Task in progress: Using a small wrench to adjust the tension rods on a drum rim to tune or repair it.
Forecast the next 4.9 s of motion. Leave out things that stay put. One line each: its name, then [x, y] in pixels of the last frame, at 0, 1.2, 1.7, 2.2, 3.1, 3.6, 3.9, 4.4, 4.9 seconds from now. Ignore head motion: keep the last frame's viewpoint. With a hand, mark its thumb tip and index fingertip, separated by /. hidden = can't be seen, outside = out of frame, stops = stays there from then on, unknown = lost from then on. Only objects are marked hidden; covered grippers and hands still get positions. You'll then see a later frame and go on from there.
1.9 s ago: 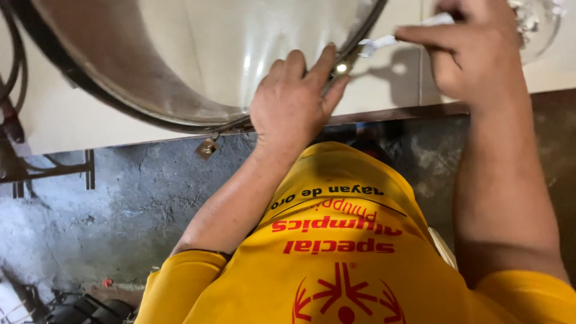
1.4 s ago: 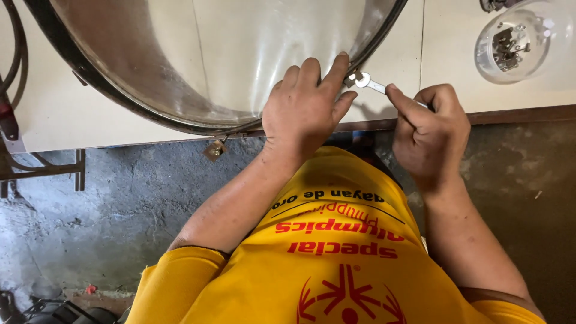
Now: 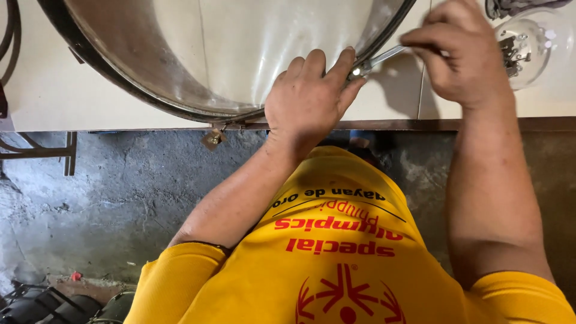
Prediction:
small silver open-end wrench: [396, 50] [389, 53] [391, 84] [379, 91] [389, 83] [381, 89] [388, 64] [393, 76] [383, 87]
left hand: [363, 82]/[346, 52] [362, 81]/[347, 51] [356, 85]/[346, 51] [352, 89]/[347, 51] [356, 87]/[348, 52] [356, 87]/[347, 51] [363, 84]/[348, 50] stops
right hand: [414, 42]/[405, 38] [421, 59]/[393, 48] [418, 92]/[401, 80] [392, 98]/[385, 88] [413, 93]/[395, 77] [399, 97]/[387, 86] [418, 67]/[392, 57] [423, 81]/[407, 65] [402, 96]/[388, 81]

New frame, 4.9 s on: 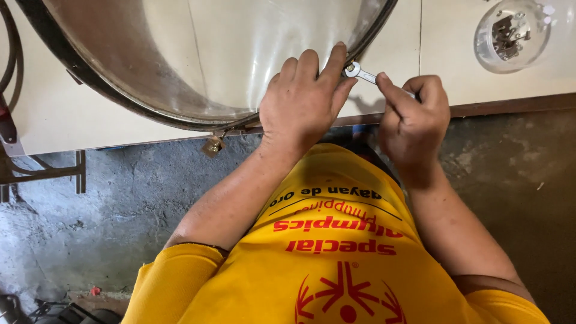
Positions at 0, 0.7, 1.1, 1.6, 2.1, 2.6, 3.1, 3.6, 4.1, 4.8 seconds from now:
small silver open-end wrench: [376, 80] [395, 55] [384, 78] [378, 65] [388, 66] [374, 84] [372, 52] [380, 73] [372, 54] [365, 88]
right hand: [397, 88]/[381, 74] [429, 54]/[403, 47] [411, 86]/[390, 74] [409, 71]/[380, 61] [427, 72]/[396, 59] [397, 100]/[380, 81] [415, 39]/[375, 41] [406, 74]/[386, 67] [408, 40]/[373, 43] [376, 112]/[370, 90]

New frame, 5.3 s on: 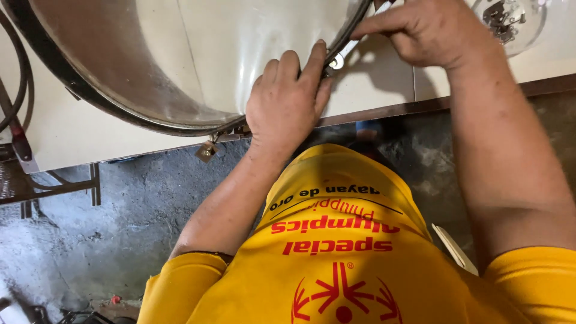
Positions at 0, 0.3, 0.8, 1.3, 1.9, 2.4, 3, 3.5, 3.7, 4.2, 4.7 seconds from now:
small silver open-end wrench: [353, 42] [389, 44] [360, 82] [354, 83] [354, 76] [362, 42] [369, 71] [371, 57] [371, 61] [361, 36] [377, 54]
brass-headed drum tension rod: [333, 64] [334, 65] [332, 65] [332, 64] [331, 64] [335, 64] [332, 63] [335, 63] [335, 64] [338, 62] [343, 54]
left hand: [329, 78]/[317, 45] [331, 78]/[320, 45] [330, 78]/[318, 44] [331, 75]/[318, 42] [338, 75]/[320, 44] [339, 72]/[318, 42] [336, 72]/[316, 43] [338, 75]/[315, 45] [337, 75]/[315, 45] [336, 75]/[314, 44] [325, 77]/[310, 45]
right hand: [400, 33]/[360, 32] [422, 51]/[394, 33] [385, 108]/[364, 75] [377, 114]/[361, 80] [374, 89]/[358, 70] [396, 22]/[367, 27] [394, 80]/[374, 65] [388, 57]/[379, 46] [385, 63]/[375, 52] [380, 20]/[365, 19] [395, 58]/[385, 42]

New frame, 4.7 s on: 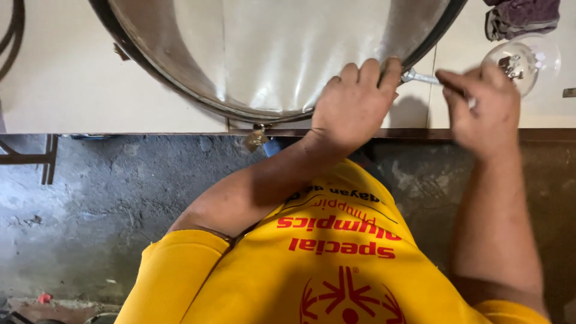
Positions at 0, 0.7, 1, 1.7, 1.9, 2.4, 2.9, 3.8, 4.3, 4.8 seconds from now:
small silver open-end wrench: [432, 81] [403, 107] [396, 104] [416, 75] [415, 63] [430, 108] [402, 107] [410, 97] [447, 62] [416, 103]
brass-headed drum tension rod: [404, 75] [422, 82] [414, 81] [398, 81] [403, 79] [439, 79] [420, 79] [404, 76] stops
left hand: [388, 92]/[390, 61] [374, 102]/[399, 59] [366, 113]/[399, 60] [360, 97]/[398, 57] [360, 101]/[398, 58] [367, 98]/[400, 58] [358, 106]/[395, 57] [356, 92]/[402, 53] [359, 101]/[401, 57] [350, 106]/[398, 59]
right hand: [449, 88]/[442, 72] [397, 135]/[413, 115] [388, 142]/[404, 110] [448, 72]/[421, 68] [463, 54]/[421, 54] [443, 122]/[436, 110] [400, 143]/[407, 110] [427, 113]/[414, 98] [482, 74]/[444, 63] [433, 124]/[423, 105]

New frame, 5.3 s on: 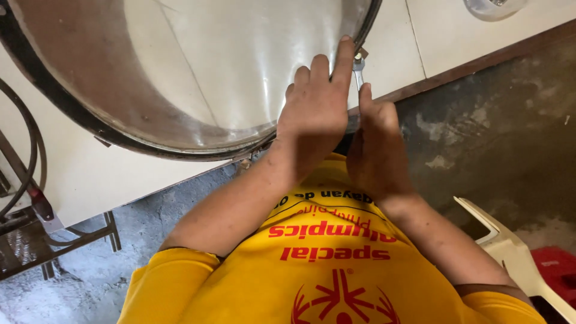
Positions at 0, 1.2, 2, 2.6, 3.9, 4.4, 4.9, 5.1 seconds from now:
small silver open-end wrench: [360, 85] [375, 75] [383, 64] [377, 72] [394, 74] [385, 84] [363, 89] [361, 85]
left hand: [348, 87]/[345, 40] [310, 85]/[341, 36] [330, 93]/[343, 40] [339, 85]/[342, 39] [320, 99]/[348, 39] [331, 104]/[347, 39] [329, 102]/[347, 39] [333, 97]/[346, 39]
right hand: [365, 125]/[365, 84] [395, 98]/[382, 70] [406, 76]/[385, 59] [393, 91]/[386, 66] [406, 80]/[413, 66] [395, 92]/[396, 83] [365, 132]/[369, 98] [364, 129]/[366, 96]

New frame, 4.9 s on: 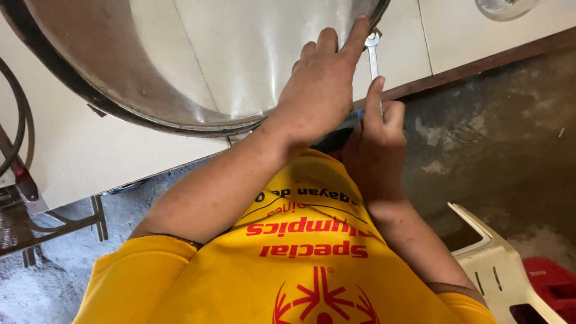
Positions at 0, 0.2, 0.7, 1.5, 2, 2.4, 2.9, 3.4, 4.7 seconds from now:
small silver open-end wrench: [374, 72] [373, 68] [383, 63] [418, 4] [401, 60] [377, 66] [400, 49] [427, 6] [379, 60]
brass-headed drum tension rod: [372, 36] [371, 35] [368, 34] [373, 33] [377, 34] [374, 30] [371, 32] [380, 25] [381, 28]
left hand: [339, 84]/[362, 18] [343, 79]/[361, 18] [339, 85]/[359, 16] [327, 80]/[362, 16] [328, 80]/[364, 16] [338, 84]/[363, 16] [326, 75]/[359, 13] [340, 63]/[367, 10] [332, 76]/[360, 16]
right hand: [373, 119]/[381, 81] [372, 116]/[378, 80] [399, 94]/[388, 68] outside [427, 81]/[418, 60] [379, 105]/[385, 74] [432, 71]/[411, 45] [460, 1]/outside [402, 91]/[403, 74]

